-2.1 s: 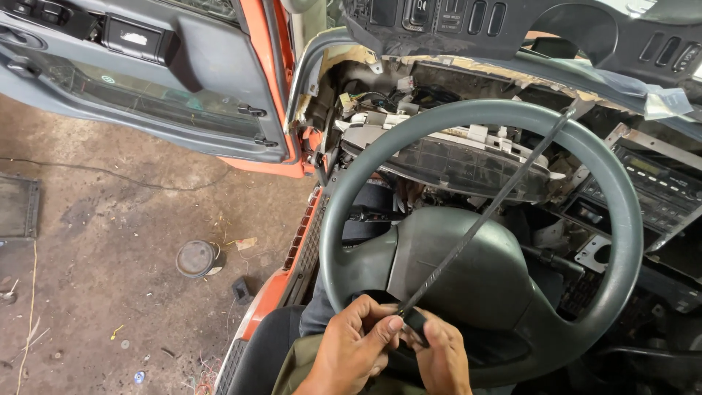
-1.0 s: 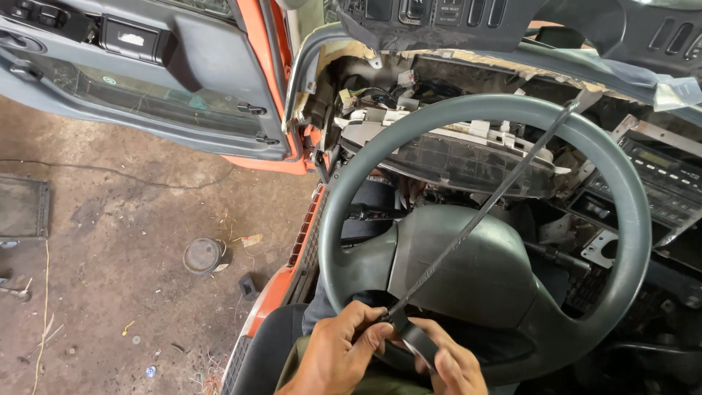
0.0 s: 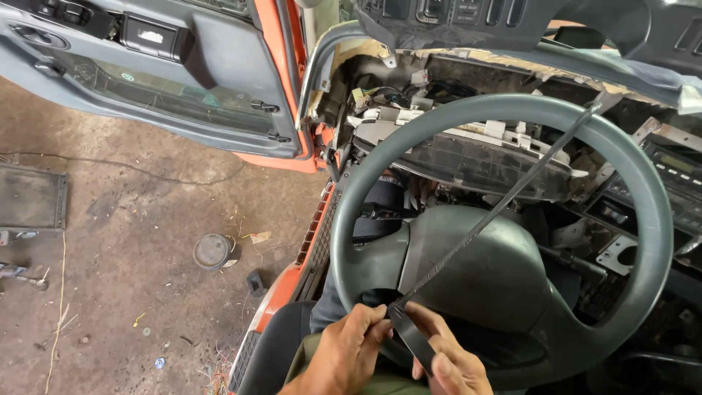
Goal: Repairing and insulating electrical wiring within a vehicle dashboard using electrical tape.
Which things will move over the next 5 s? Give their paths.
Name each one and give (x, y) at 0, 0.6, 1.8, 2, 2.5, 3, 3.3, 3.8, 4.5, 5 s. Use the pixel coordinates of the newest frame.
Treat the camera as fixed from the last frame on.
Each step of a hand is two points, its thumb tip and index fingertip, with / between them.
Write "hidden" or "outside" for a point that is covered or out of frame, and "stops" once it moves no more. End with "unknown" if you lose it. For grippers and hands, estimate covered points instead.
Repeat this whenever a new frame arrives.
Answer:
black electrical tape roll: (415, 342) (404, 353) (367, 310) (386, 323) (377, 305) (390, 368) (404, 368) outside (399, 348) (394, 358)
black tape-wrapped wiring harness: (497, 208) (502, 213) (489, 214) (498, 217) (493, 221) (501, 233) (505, 232) (522, 237) (513, 235) (509, 227)
left hand: (387, 328)/(383, 314) (388, 333)/(405, 299) (376, 339)/(373, 333) (379, 343)/(379, 337) (383, 351)/(399, 334) (378, 380)/(379, 377) (386, 378)/(390, 373) (405, 375)/(416, 377) (414, 392)/(413, 393) (393, 381)/(396, 365)
right hand: (443, 349)/(415, 367) (409, 321)/(394, 328) (401, 320)/(400, 304) (404, 338)/(401, 319) (407, 328)/(389, 313) (409, 392)/(404, 359) outside/(404, 383) outside (427, 360)/(404, 346) (402, 392)/(406, 349)

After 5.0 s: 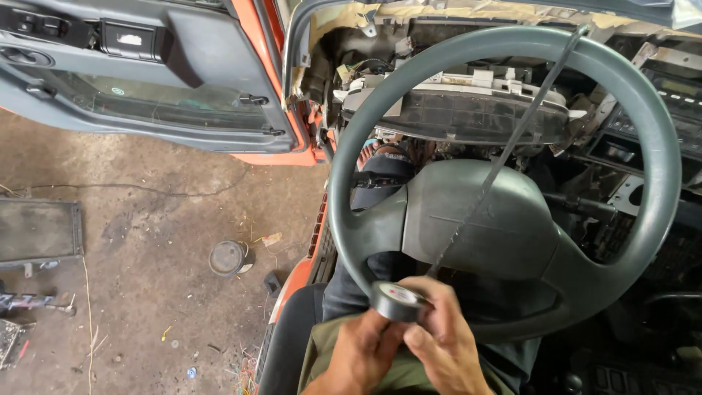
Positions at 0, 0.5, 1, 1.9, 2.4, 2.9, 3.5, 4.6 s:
black electrical tape roll: (398, 302) (424, 331) (403, 307) (410, 312) (421, 343) (433, 345) (373, 316) (389, 341)
black tape-wrapped wiring harness: (497, 167) (495, 165) (506, 180) (514, 184) (509, 176) (508, 180) (506, 187) (497, 182)
left hand: (401, 328)/(402, 312) (397, 314)/(396, 309) (404, 335)/(411, 340) (404, 330)/(407, 338) (395, 321)/(403, 311) (406, 337)/(411, 330) (384, 336)/(392, 314) (380, 335)/(374, 295)
right hand: (409, 330)/(409, 293) (437, 347)/(411, 344) (438, 313)/(424, 303) (428, 323)/(411, 310) (459, 359)/(433, 354) (450, 346)/(419, 316) (411, 313)/(397, 305) (422, 310)/(395, 295)

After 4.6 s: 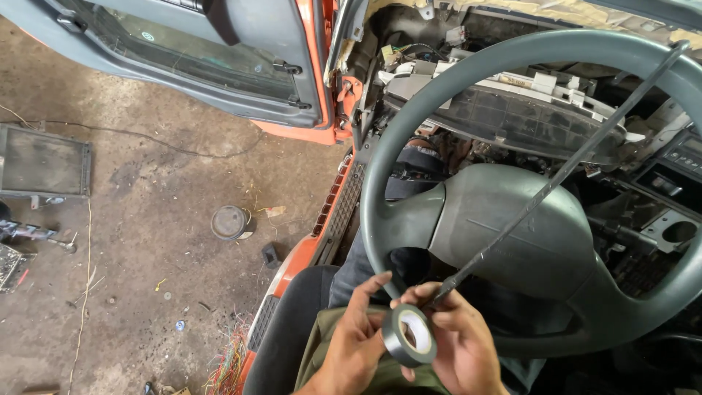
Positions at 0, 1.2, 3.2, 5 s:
black electrical tape roll: (409, 336) (428, 354) hidden hidden
black tape-wrapped wiring harness: (548, 189) (562, 192) (526, 241) hidden
left hand: (399, 328)/(396, 287) (401, 333)/(409, 305) (404, 326)/(406, 306) (292, 126)/(302, 108)
right hand: (447, 309)/(420, 289) (469, 317)/(426, 288) (447, 296)/(441, 299) (621, 372)/(634, 369)

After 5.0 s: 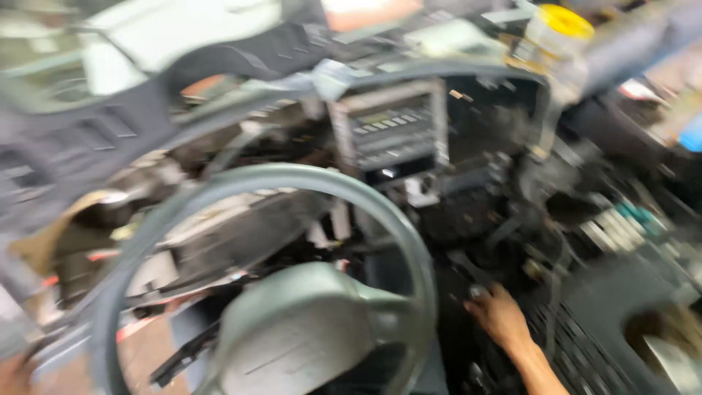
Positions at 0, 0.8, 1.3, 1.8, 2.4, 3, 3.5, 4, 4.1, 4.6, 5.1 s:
black tape-wrapped wiring harness: hidden (55, 234) outside (16, 339) (19, 350) hidden hidden hidden hidden hidden hidden
left hand: (54, 331)/(54, 304) outside unknown
right hand: (470, 307)/(477, 296) (425, 174)/(418, 177) (271, 167)/(267, 164) (265, 189)/(258, 175) (266, 186)/(265, 182) (280, 182)/(284, 180) (361, 207)/(365, 205) (379, 195)/(386, 195) (341, 184)/(349, 185) (256, 208)/(267, 208) (227, 198)/(231, 199)

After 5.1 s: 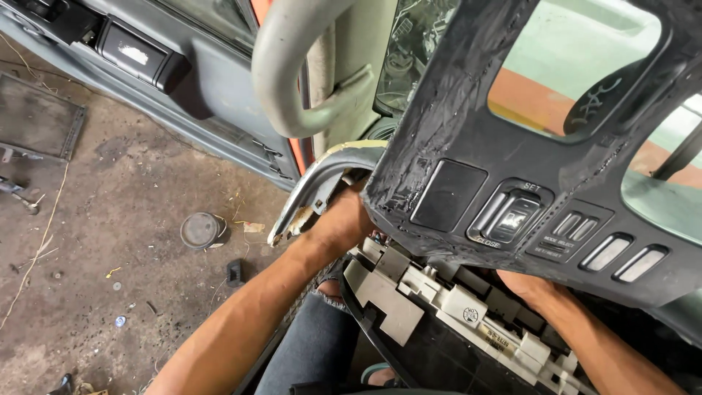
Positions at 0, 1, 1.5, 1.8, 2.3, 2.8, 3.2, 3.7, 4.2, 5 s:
white and blue wiring connector: hidden hidden hidden hidden hidden (462, 301) (497, 281) (525, 265) (508, 267) (517, 263)
left hand: (388, 215)/(404, 194) (388, 236)/(393, 225) (374, 237)/(379, 230) (375, 237)/(381, 233) (394, 242)/(399, 240) (429, 293)/(454, 270) (432, 271)/(480, 237) (433, 214)/(464, 214) (446, 224)/(454, 200) (482, 256)/(500, 233)
right hand: (490, 246)/(490, 249) (489, 264)/(488, 266) (514, 263)/(516, 267) (505, 271)/(506, 275) (491, 254)/(494, 262) (485, 242)/(485, 240) (512, 260)/(500, 260) (532, 259)/(518, 261) (519, 265)/(509, 257) (516, 285)/(516, 245)

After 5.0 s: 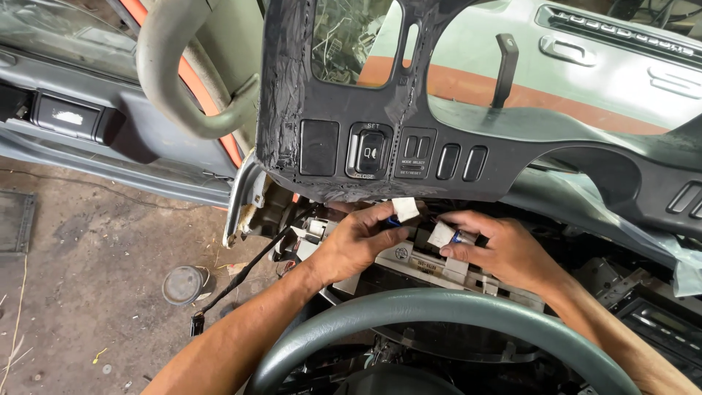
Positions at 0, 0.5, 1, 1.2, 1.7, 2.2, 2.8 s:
black tape-wrapped wiring harness: (263, 252) (263, 252) (263, 252) (263, 252) (263, 252) (263, 252) (246, 257)
white and blue wiring connector: (443, 235) (452, 228) (450, 224) (449, 214) (442, 217) (406, 218) hidden
white wiring connector: (406, 208) (394, 227) (410, 250) (410, 250) (442, 252) (442, 247) (424, 232)
left hand: (406, 235)/(419, 212) (382, 237)/(407, 219) (410, 237)/(419, 232) (422, 231)/(424, 215) (434, 236)/(425, 196) (395, 224)/(397, 216) (364, 204)/(370, 196)
right hand: (445, 253)/(441, 221) (458, 223)/(450, 220) (467, 224)/(457, 212) (470, 231)/(453, 207) (442, 240)/(439, 202) (431, 235)/(421, 223) (435, 231)/(421, 211)

